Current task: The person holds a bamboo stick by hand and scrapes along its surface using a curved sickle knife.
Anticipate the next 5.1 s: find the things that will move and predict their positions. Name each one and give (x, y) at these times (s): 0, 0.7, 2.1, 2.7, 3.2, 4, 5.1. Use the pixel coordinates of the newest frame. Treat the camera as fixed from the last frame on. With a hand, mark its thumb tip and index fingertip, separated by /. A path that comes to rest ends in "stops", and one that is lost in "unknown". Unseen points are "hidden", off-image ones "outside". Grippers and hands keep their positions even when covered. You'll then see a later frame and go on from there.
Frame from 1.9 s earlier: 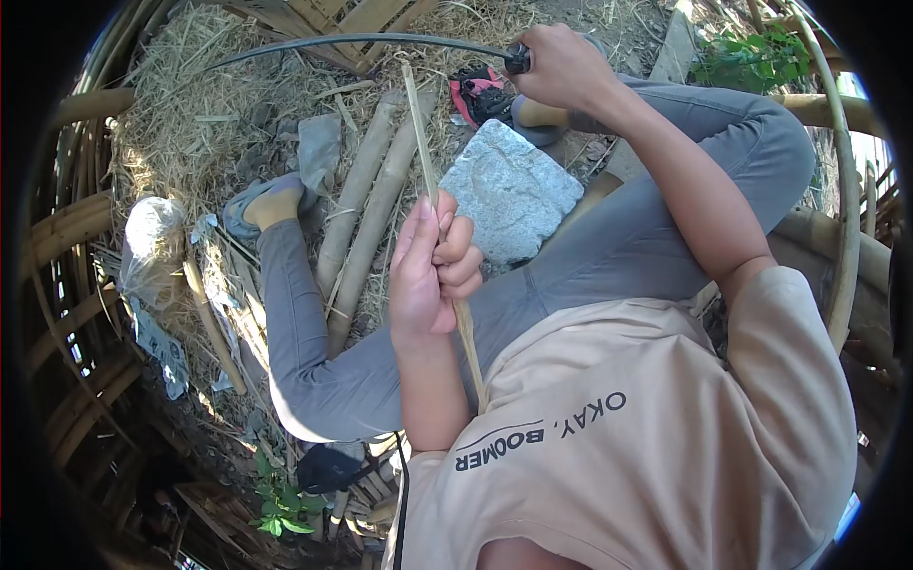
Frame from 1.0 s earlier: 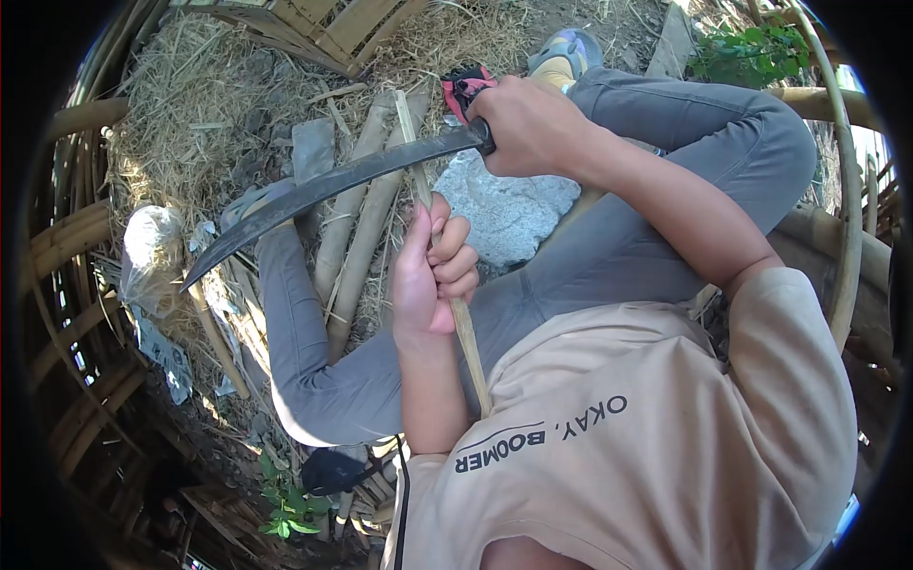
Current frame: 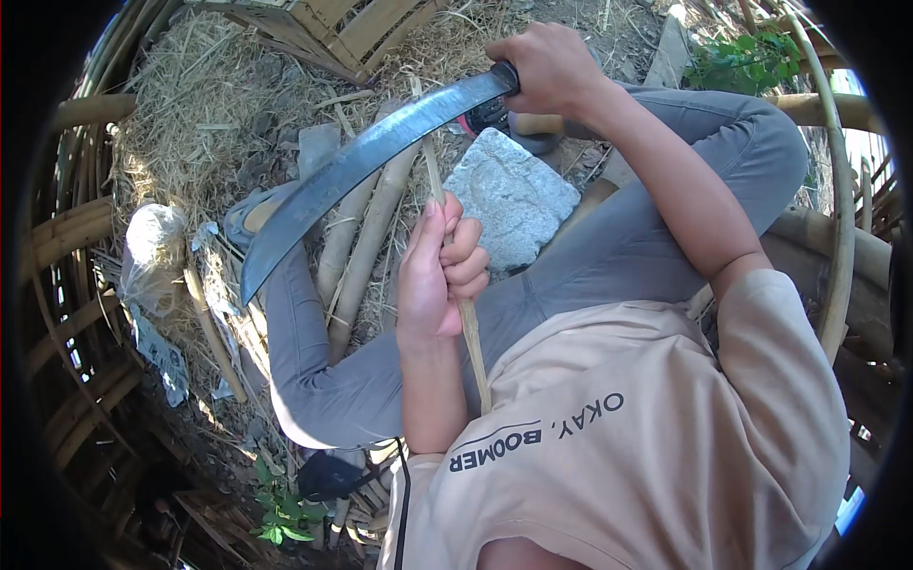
curved sickle knife: (371, 147) (356, 134) (361, 120) (357, 62) (337, 198) (392, 9) (354, 192)
thin bamboo stick: (448, 239) (452, 235) (426, 235) (408, 251) (437, 245) (415, 251) (461, 246)
left hand: (428, 205)/(443, 232) (433, 201)/(444, 226) (407, 219)/(421, 248) (381, 210)/(396, 235) (414, 205)/(427, 234) (390, 217)/(404, 251) (443, 200)/(462, 228)
right hand: (508, 93)/(497, 66) (501, 114)/(488, 90) (519, 84)/(513, 60) (510, 89)/(505, 74) (502, 149)/(484, 124) (514, 62)/(532, 49) (509, 144)/(502, 128)

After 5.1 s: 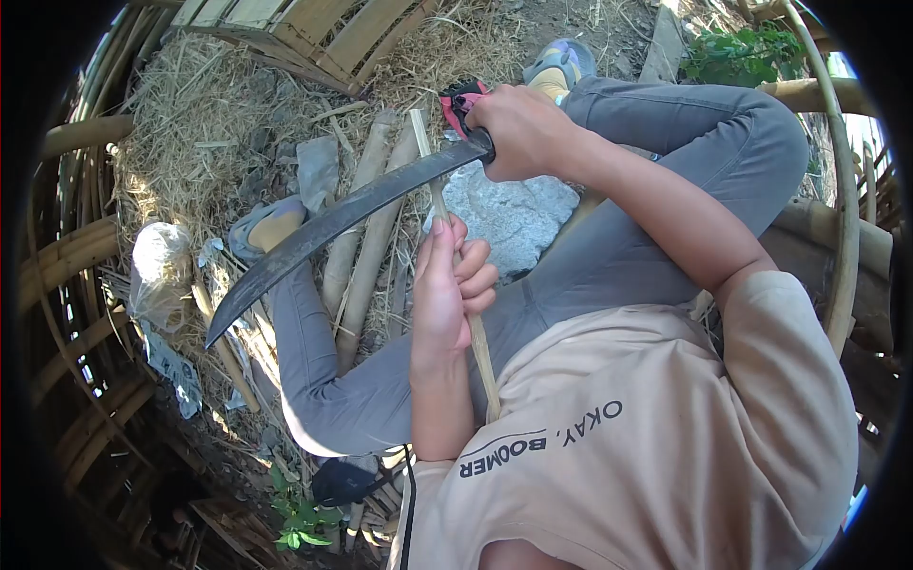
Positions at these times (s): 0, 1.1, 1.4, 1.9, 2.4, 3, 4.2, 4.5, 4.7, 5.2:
curved sickle knife: (349, 211) (361, 107) (347, 48) (355, 71) (363, 123) (361, 100) (408, 39) (392, 48) (424, 21) (421, 19)
thin bamboo stick: (455, 262) (409, 279) (407, 274) (416, 272) (428, 268) (411, 277) (333, 219) (326, 223) (334, 218) (373, 192)
left hand: (435, 217)/(455, 244) (361, 228)/(392, 235) (364, 223)/(396, 209) (380, 215)/(407, 201) (402, 213)/(423, 202) (368, 212)/(380, 187) (207, 315)/(207, 298) (216, 309)/(220, 286) (211, 342)/(220, 340) (296, 241)/(275, 226)
right hand: (500, 153)/(492, 137) (498, 101)/(497, 78) (486, 87)/(508, 71) (492, 97)/(508, 81) (482, 131)/(495, 114) (476, 124)/(494, 102) (469, 106)/(489, 107) (472, 125)/(488, 118) (489, 108)/(499, 108) (500, 100)/(511, 95)

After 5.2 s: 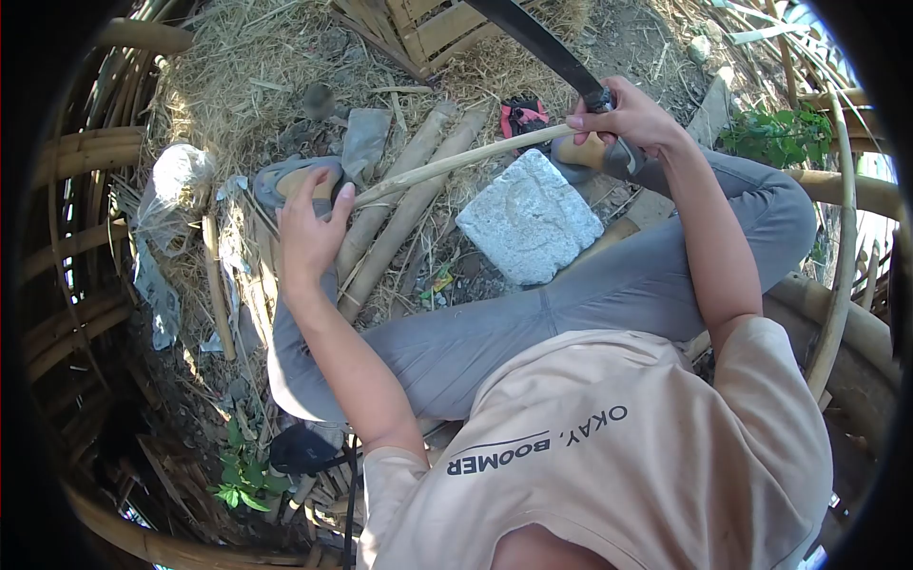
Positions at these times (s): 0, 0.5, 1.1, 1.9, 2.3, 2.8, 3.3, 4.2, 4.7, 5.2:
curved sickle knife: (525, 31) (600, 23) (683, 25) (644, 12) (632, 12) (631, 13) (620, 14) (599, 18) (575, 16) (594, 23)
thin bamboo stick: (435, 168) (488, 177) (378, 115) (386, 168) (360, 137) (350, 146) (358, 191) (335, 153) (386, 131) (427, 131)
left hand: (344, 193)/(324, 173) (440, 238)/(422, 255) (399, 168)/(403, 183) (402, 175)/(404, 202) (387, 196)/(381, 203) (369, 208)/(367, 212) (395, 208)/(387, 210) (392, 168)/(379, 191) (423, 174)/(411, 207) (463, 170)/(461, 189)
right hand: (571, 122)/(580, 121) (617, 87)/(619, 84) (652, 42)/(650, 40) (625, 52)/(625, 53) (618, 56)/(620, 56) (616, 58)/(618, 58) (610, 62)/(612, 61) (597, 71)/(604, 75) (585, 83)/(588, 81) (584, 70)/(588, 74)

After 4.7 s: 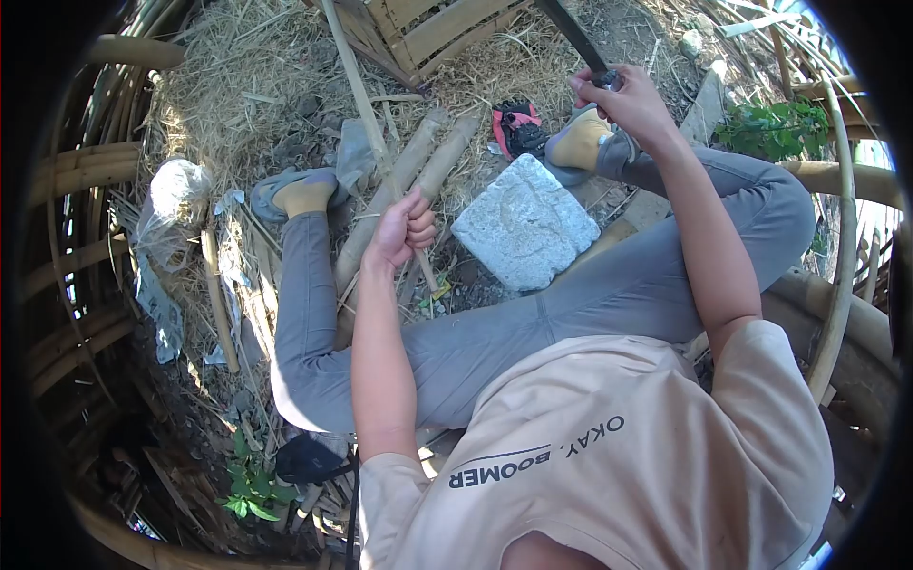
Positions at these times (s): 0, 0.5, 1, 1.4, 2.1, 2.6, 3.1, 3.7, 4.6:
curved sickle knife: (561, 17) (580, 23) (579, 28) (507, 18) (455, 59) (453, 60) (453, 61) (451, 59) (404, 59)
thin bamboo stick: (377, 142) (415, 142) (406, 141) (415, 155) (426, 159) (426, 165) (426, 161) (428, 174) (391, 177)
left hand: (415, 184)/(404, 218) (453, 181)/(452, 199) (420, 176)/(434, 179) (432, 211)/(430, 192) (446, 215)/(445, 201) (387, 146)/(418, 143) (405, 111)/(428, 107) (408, 115)/(428, 109) (372, 129)/(402, 127)
right hand: (573, 86)/(577, 83) (571, 73)/(576, 76) (569, 77)/(577, 81) (554, 96)/(568, 97) (539, 125)/(557, 113) (540, 126)/(558, 111) (542, 125)/(558, 111) (538, 126)/(554, 110) (533, 126)/(551, 122)

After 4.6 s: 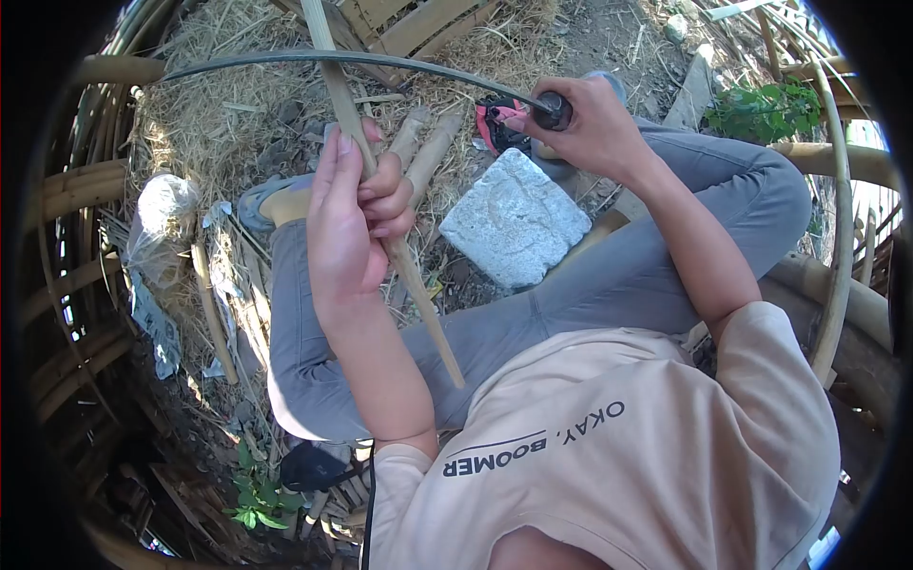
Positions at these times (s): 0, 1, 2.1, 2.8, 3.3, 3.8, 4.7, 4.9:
curved sickle knife: (378, 60) (393, 71) (388, 123) (390, 105) (380, 142) (345, 181) (402, 48) (358, 196)
thin bamboo stick: (368, 185) (448, 189) (439, 182) (461, 184) (456, 176) (473, 176) (483, 168) (469, 177)
left hand: (346, 137)/(377, 133) (454, 203)/(472, 176) (424, 177)/(452, 162) (459, 184)/(477, 158) (446, 175)/(473, 175) (466, 186)/(494, 212) (469, 186)/(495, 221) (466, 190)/(488, 217)
right hand: (515, 121)/(534, 115) (516, 135)/(538, 126) (503, 162)/(532, 144) (510, 150)/(515, 125) (499, 167)/(529, 152) (528, 164)/(537, 155) (554, 111)/(563, 104) (531, 163)/(531, 154)

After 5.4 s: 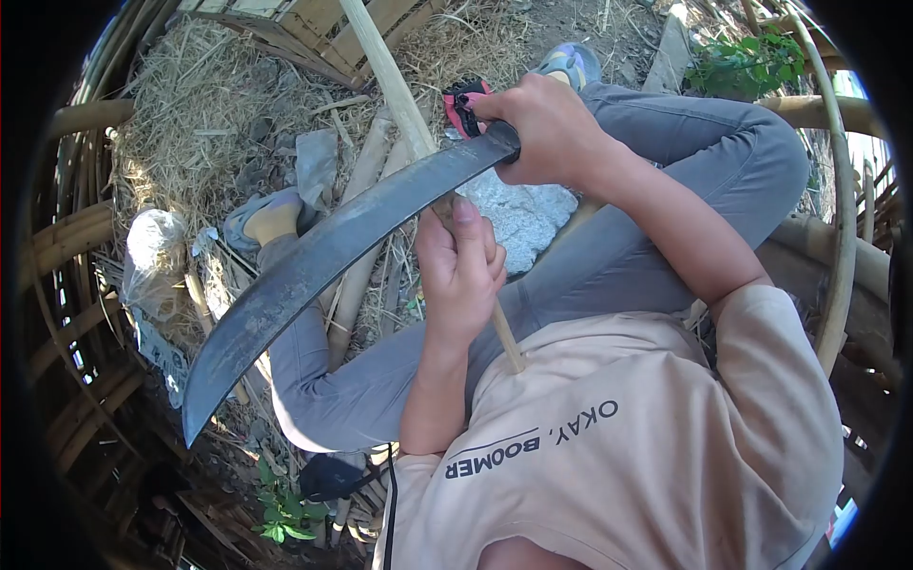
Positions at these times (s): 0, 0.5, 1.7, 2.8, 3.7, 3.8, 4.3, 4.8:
curved sickle knife: (328, 247) (328, 214) outside (345, 248) (325, 228) (326, 237) (338, 232) outside
thin bamboo stick: (431, 174) (431, 177) (469, 164) (445, 158) (457, 161) (460, 163) (455, 164) (473, 159)
left hand: (462, 195)/(472, 222) (458, 198)/(471, 222) (456, 201)/(489, 243) (455, 194)/(478, 231) (474, 195)/(490, 226) (479, 196)/(492, 227) (479, 200)/(490, 231) (493, 206)/(507, 236)
right hand: (507, 159)/(490, 132) (502, 129)/(486, 100) (550, 31)/(556, 9) (517, 148)/(499, 122) (510, 149)/(496, 127) (513, 152)/(496, 126) (510, 138)/(484, 103) (563, 19)/outside

